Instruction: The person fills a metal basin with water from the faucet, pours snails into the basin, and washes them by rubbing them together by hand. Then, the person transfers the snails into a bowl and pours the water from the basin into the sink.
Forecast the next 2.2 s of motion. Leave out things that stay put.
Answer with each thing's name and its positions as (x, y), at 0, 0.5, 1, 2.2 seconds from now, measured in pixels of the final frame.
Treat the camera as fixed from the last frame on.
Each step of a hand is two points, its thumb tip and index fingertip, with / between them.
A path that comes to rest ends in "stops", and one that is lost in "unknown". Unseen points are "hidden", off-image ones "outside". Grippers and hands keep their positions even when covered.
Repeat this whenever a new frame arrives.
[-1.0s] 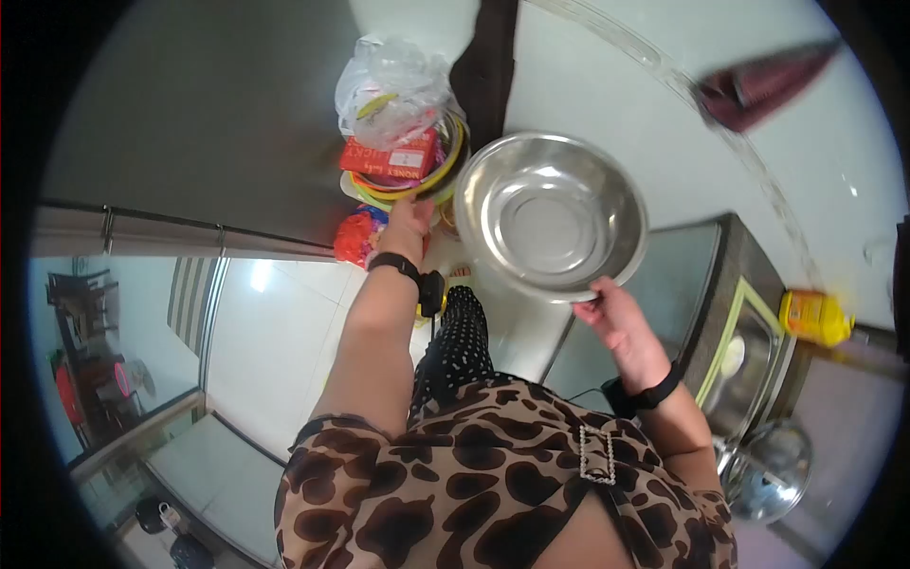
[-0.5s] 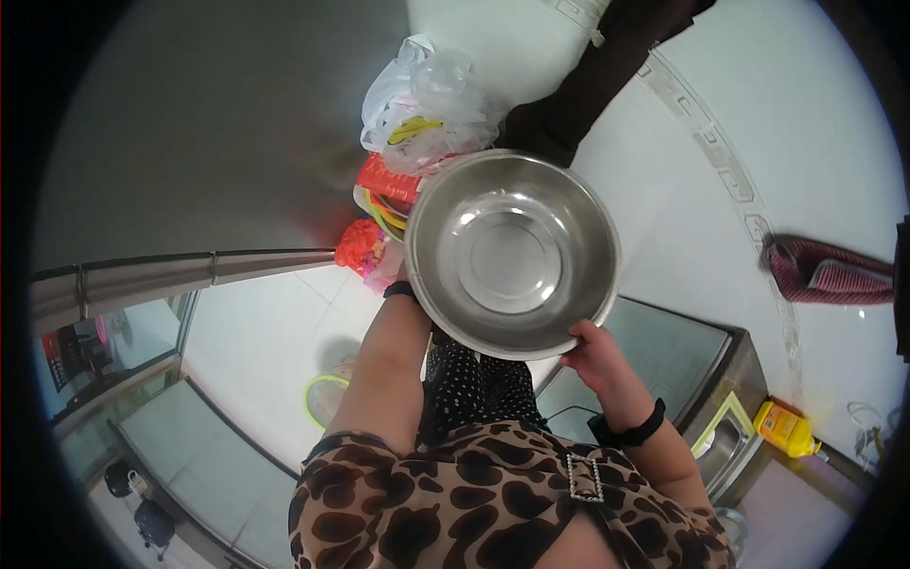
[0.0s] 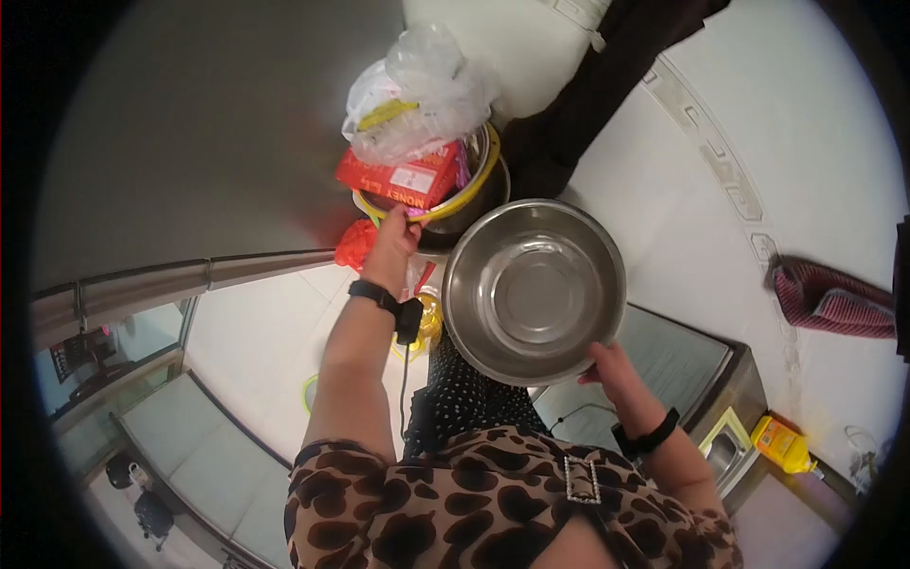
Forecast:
stainless steel basin: (535, 292) (455, 247) (456, 210) hidden
stacked yellow basket with red box and plastic bags: (421, 156) (414, 129) (409, 146) outside
left hand: (401, 202)/(411, 202) (376, 184)/(394, 187) (389, 202)/(401, 200) (581, 568)/(585, 560)
right hand: (586, 344)/(578, 340) (497, 278)/(488, 283) (469, 226)/(470, 235) outside

